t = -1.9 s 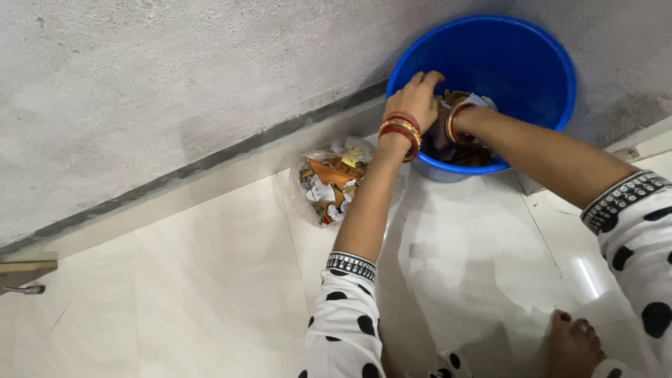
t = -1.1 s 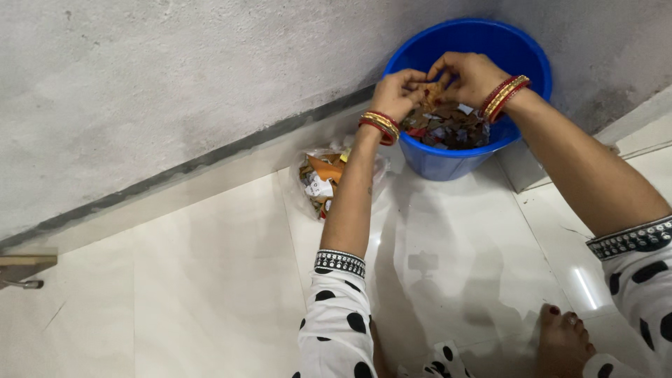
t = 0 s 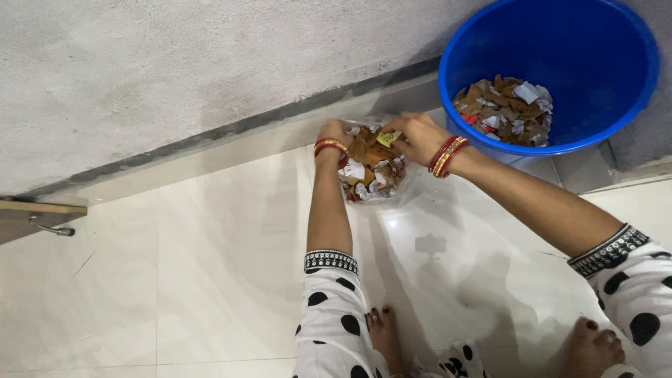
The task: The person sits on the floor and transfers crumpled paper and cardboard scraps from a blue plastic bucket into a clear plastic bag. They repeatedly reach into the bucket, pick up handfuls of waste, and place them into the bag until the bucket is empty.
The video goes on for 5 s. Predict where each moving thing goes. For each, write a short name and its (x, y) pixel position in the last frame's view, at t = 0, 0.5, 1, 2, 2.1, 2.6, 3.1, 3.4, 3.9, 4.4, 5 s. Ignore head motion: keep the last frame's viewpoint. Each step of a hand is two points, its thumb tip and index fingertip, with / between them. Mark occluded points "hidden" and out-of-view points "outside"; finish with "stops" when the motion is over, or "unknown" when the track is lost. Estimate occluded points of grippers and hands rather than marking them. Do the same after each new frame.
handful of white, green and brown scraps: hidden hidden hidden (509, 77) (512, 74) (492, 73) (379, 130) (366, 147) stops
left hand: (348, 136)/(348, 129) (440, 60)/(441, 39) (492, 78)/(496, 60) (492, 68)/(503, 50) (493, 67)/(506, 40) (479, 73)/(493, 39) (371, 132)/(386, 105) (359, 141)/(368, 127) (398, 96)/(404, 85) (498, 65)/(505, 37) (493, 71)/(491, 55)
right hand: (397, 143)/(387, 130) (464, 84)/(458, 66) (518, 94)/(508, 82) (525, 67)/(510, 69) (529, 61)/(515, 64) (517, 58)/(510, 49) (387, 134)/(378, 121) (383, 150)/(370, 136) (420, 126)/(410, 115) (522, 73)/(518, 60) (491, 139)/(492, 126)

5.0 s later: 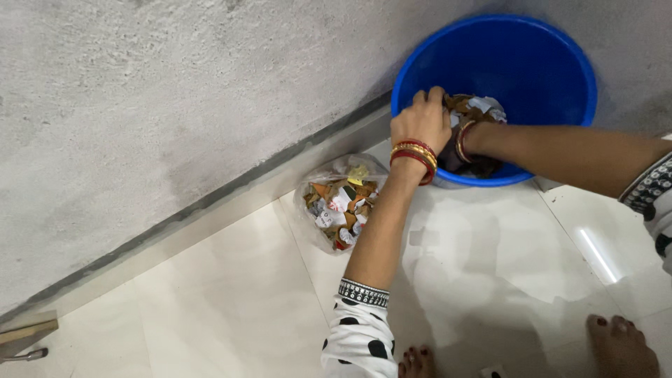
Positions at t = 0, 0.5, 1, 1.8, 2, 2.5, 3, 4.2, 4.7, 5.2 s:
handful of crumpled white paper scraps: hidden hidden hidden (463, 127) (472, 126) (450, 138) (359, 177) hidden (327, 187) (327, 187)
left hand: (445, 110)/(439, 96) (446, 112)/(440, 98) (446, 111)/(439, 93) (445, 107)/(449, 87) (461, 101)/(466, 86) (435, 141)/(438, 117) (360, 176)/(362, 164) (376, 114)/(376, 101) (433, 132)/(431, 123) (436, 134)/(433, 129)
right hand: (460, 164)/(458, 151) (465, 164)/(457, 151) (469, 177)/(452, 165) (488, 146)/(455, 132) (503, 132)/(468, 113) (470, 151)/(455, 125) (379, 187)/(372, 185) (449, 116)/(441, 106) (451, 138)/(449, 125) (449, 158)/(439, 143)

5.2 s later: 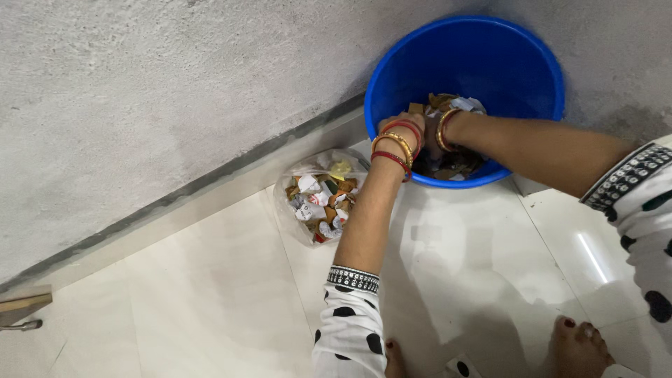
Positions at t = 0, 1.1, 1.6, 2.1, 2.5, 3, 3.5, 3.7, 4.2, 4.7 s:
small bunch of cardboard scraps: hidden (428, 126) (432, 127) (339, 169) (328, 185) hidden hidden hidden hidden hidden
left hand: (414, 136)/(413, 132) (415, 132)/(413, 130) (423, 123)/(418, 79) (338, 171)/(346, 160) (326, 187)/(328, 174) (377, 113)/(380, 89) (427, 115)/(423, 101) (426, 118)/(420, 106) (425, 121)/(421, 112) (435, 120)/(420, 91)
right hand: (431, 161)/(423, 145) (442, 143)/(427, 130) (441, 122)/(429, 108) (352, 180)/(345, 171) (343, 196)/(332, 188) (405, 126)/(396, 110) (460, 129)/(458, 114) (460, 129)/(455, 112) (463, 123)/(463, 115) (449, 110)/(438, 109)

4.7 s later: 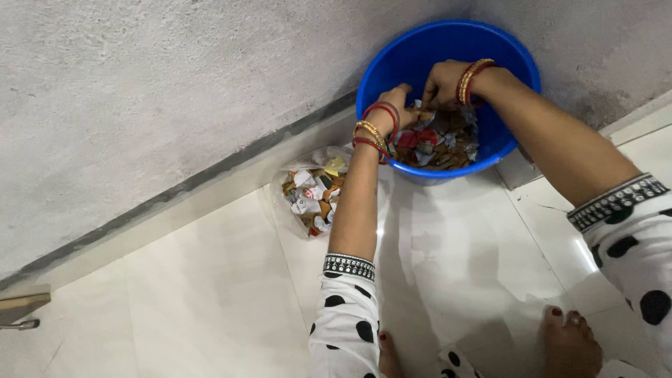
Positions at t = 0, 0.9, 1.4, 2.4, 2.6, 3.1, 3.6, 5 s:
small bunch of cardboard and paper bits: (422, 111) (323, 183) (325, 185) hidden hidden hidden hidden hidden
handful of printed white paper and cardboard: hidden hidden hidden hidden hidden hidden (426, 114) (345, 153)
left hand: (422, 117)/(408, 90) (314, 186)/(318, 180) (318, 183)/(314, 171) (410, 125)/(412, 113) (410, 129)/(411, 116) (413, 129)/(415, 118) (411, 132)/(411, 124) (341, 160)/(346, 133)
right hand: (435, 107)/(425, 107) (344, 188)/(335, 186) (348, 192)/(333, 183) (448, 128)/(441, 120) (453, 128)/(431, 111) (454, 141)/(430, 129) (438, 120)/(428, 112) (359, 153)/(342, 145)

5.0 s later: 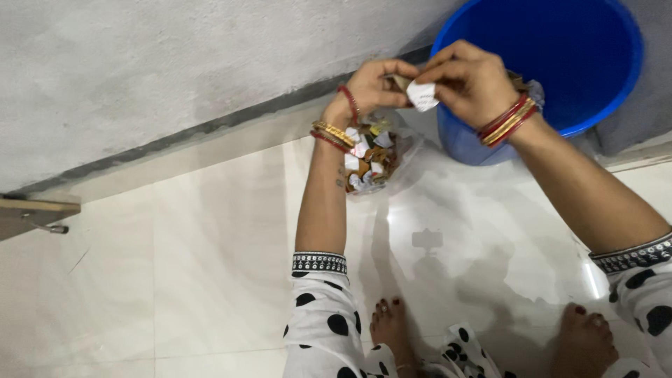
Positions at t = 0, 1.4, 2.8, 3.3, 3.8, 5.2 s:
clear plastic bag: (373, 160) (378, 140) (376, 127) stops
red wrapper with cardboard scraps: (495, 100) (495, 100) hidden (492, 81) (499, 39) (368, 126)
left hand: (406, 102)/(418, 74) (355, 117)/(354, 118) (480, 66)/(480, 68) (478, 65)/(490, 25) (482, 40)/outside (400, 80)/(398, 62)
right hand: (436, 91)/(422, 79) (415, 136)/(404, 123) (493, 113)/(487, 100) (507, 73)/(504, 61) (518, 33)/(512, 13) (425, 106)/(415, 92)

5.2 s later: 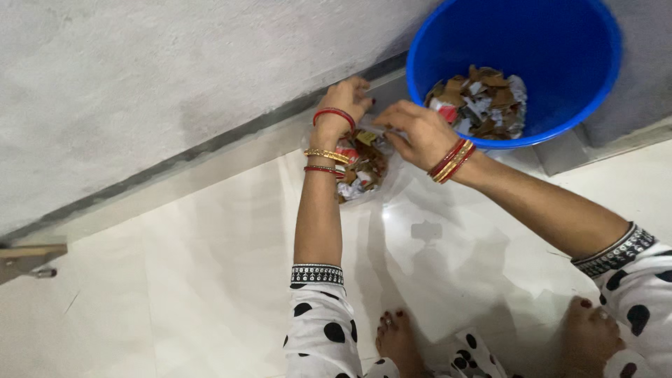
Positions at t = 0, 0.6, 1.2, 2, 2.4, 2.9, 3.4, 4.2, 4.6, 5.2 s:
handful of brown cardboard pieces: hidden hidden hidden hidden (467, 67) (470, 74) (480, 66) (471, 59) (410, 91) (363, 165)
left hand: (368, 102)/(366, 84) (464, 47)/(468, 19) (461, 84)/(455, 61) (456, 79)/(450, 58) (447, 69)/(444, 45) (454, 78)/(450, 47) (459, 64)/(447, 32) (453, 65)/(426, 23) (398, 77)/(392, 58) (353, 155)/(363, 148)
right hand: (391, 135)/(379, 122) (472, 62)/(469, 51) (462, 89)/(461, 73) (464, 89)/(465, 76) (466, 72)/(461, 65) (477, 62)/(471, 50) (504, 58)/(496, 45) (511, 63)/(509, 49) (450, 111)/(446, 97) (390, 182)/(385, 179)

